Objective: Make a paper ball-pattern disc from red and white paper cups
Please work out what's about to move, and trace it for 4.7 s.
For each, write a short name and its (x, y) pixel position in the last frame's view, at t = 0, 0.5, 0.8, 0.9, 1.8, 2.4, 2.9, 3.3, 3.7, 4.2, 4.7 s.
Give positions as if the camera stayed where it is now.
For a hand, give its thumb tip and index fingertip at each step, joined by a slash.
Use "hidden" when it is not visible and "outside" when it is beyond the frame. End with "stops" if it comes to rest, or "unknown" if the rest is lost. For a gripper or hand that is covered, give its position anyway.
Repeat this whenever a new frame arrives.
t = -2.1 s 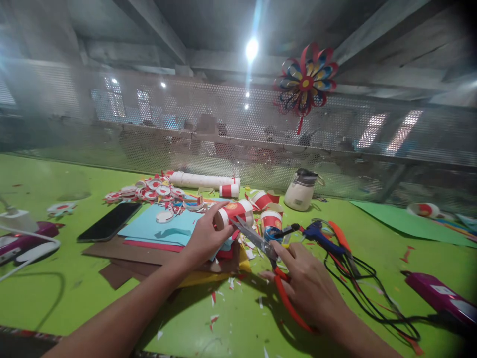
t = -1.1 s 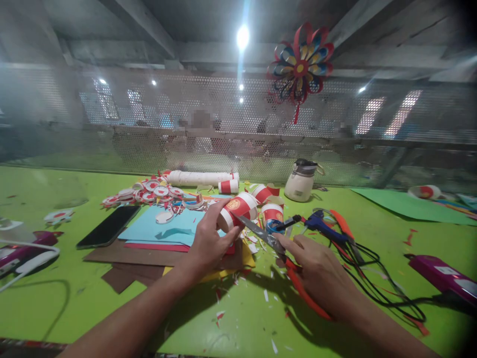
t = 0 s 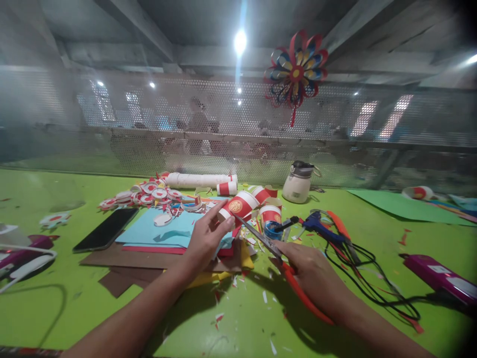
left hand: (234, 217)/(230, 199) (235, 216)/(233, 200) (235, 217)/(232, 201) (234, 217)/(231, 201) (232, 212)/(231, 202) (233, 217)/(230, 217) (234, 218)/(231, 214) (236, 220)/(234, 211) stops
right hand: (282, 261)/(266, 245) (279, 258)/(264, 245) (278, 261)/(265, 249) (277, 260)/(264, 250) (275, 258)/(264, 256) (268, 258)/(260, 254) (268, 260)/(260, 255) (268, 261)/(265, 267) stops

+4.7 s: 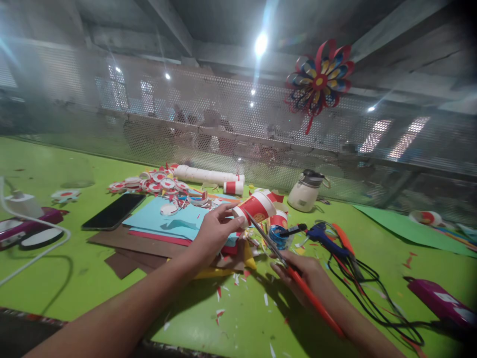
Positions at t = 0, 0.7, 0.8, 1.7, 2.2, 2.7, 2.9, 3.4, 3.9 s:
left hand: (245, 218)/(243, 206) (246, 218)/(242, 206) (243, 215)/(240, 207) (242, 215)/(238, 210) (245, 216)/(239, 213) (246, 219)/(241, 215) (246, 220)/(242, 216) (245, 217)/(239, 213) (245, 220)/(238, 212)

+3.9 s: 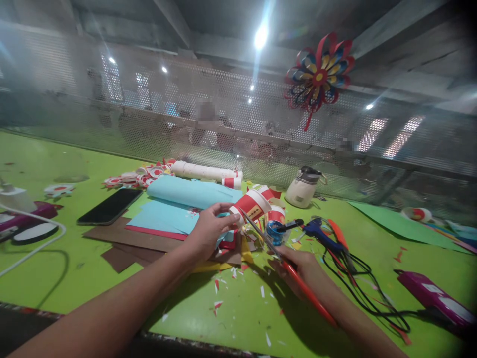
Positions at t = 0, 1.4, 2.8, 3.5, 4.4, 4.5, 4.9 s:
right hand: (273, 260)/(272, 267) (273, 259)/(268, 262) (276, 260)/(268, 261) (272, 259)/(262, 252) (271, 258)/(261, 251) (271, 259)/(261, 253) (274, 259)/(267, 262)

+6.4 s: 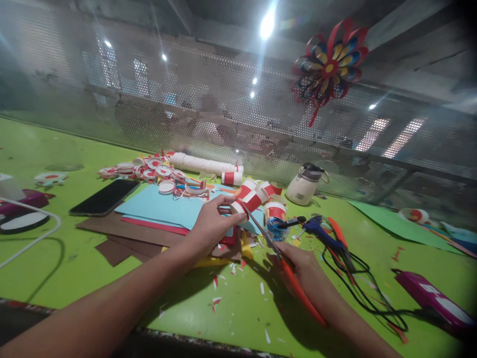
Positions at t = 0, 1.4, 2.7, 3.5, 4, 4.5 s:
scissors with red and yellow handles: (278, 253) (269, 264) (265, 269) stops
red and white paper cup with base: (245, 202) (213, 191) (214, 195) (227, 206) (235, 215) (232, 214)
bottomless red and white paper cup: hidden (239, 223) (220, 237) (286, 184) (295, 206) (295, 206)
left hand: (247, 214)/(240, 202) (214, 184)/(216, 188) (216, 182)/(218, 190) (232, 194)/(233, 202) (242, 204)/(240, 209) (240, 203)/(238, 208)
right hand: (272, 255)/(264, 253) (265, 274)/(259, 257) (231, 229)/(228, 224) (289, 181)/(291, 180) (301, 191)/(302, 188) (275, 198)/(272, 193)

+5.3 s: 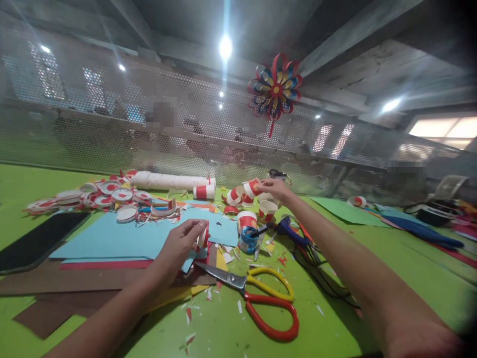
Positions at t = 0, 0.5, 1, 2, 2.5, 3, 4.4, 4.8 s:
red and white paper cup with base: (202, 235) (201, 223) (181, 217) (183, 213) (197, 226) (198, 227) (199, 230) (198, 231)
bottomless red and white paper cup: (251, 189) (231, 199) (242, 192) (260, 181) (263, 193) (266, 202) (266, 204) (262, 206)
left hand: (209, 222)/(209, 227) (197, 212)/(208, 217) (173, 202)/(189, 206) (177, 203)/(185, 206) (197, 212)/(203, 219) (197, 213)/(205, 220) (201, 218)/(206, 226) (201, 217)/(205, 226)
right hand: (257, 188)/(256, 185) (242, 186)/(243, 189) unknown

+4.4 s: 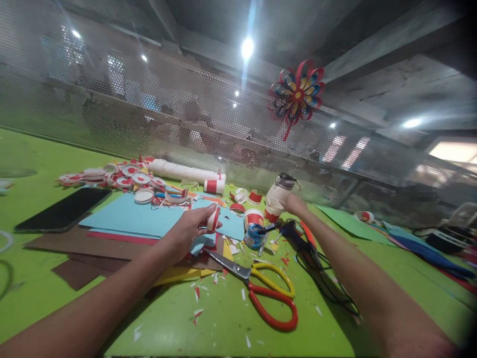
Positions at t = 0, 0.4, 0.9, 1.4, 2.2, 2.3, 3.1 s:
bottomless red and white paper cup: (254, 219) (254, 219) (273, 181) (276, 199) hidden hidden hidden
short red and white paper cup base: (255, 198) (255, 198) (255, 198) (255, 198) (250, 195) (250, 195) (225, 204)
left hand: (217, 207)/(219, 216) (217, 206)/(219, 216) (217, 204)/(219, 214) (218, 204)/(219, 217) (218, 203)/(219, 216) (219, 203)/(219, 216) (212, 197)/(223, 201)
right hand: (282, 201)/(285, 198) (261, 204)/(261, 204) (276, 187)/(276, 184) (274, 201)/(274, 197) (248, 189)/(249, 186) (247, 187)/(249, 185) (235, 189)/(226, 193)

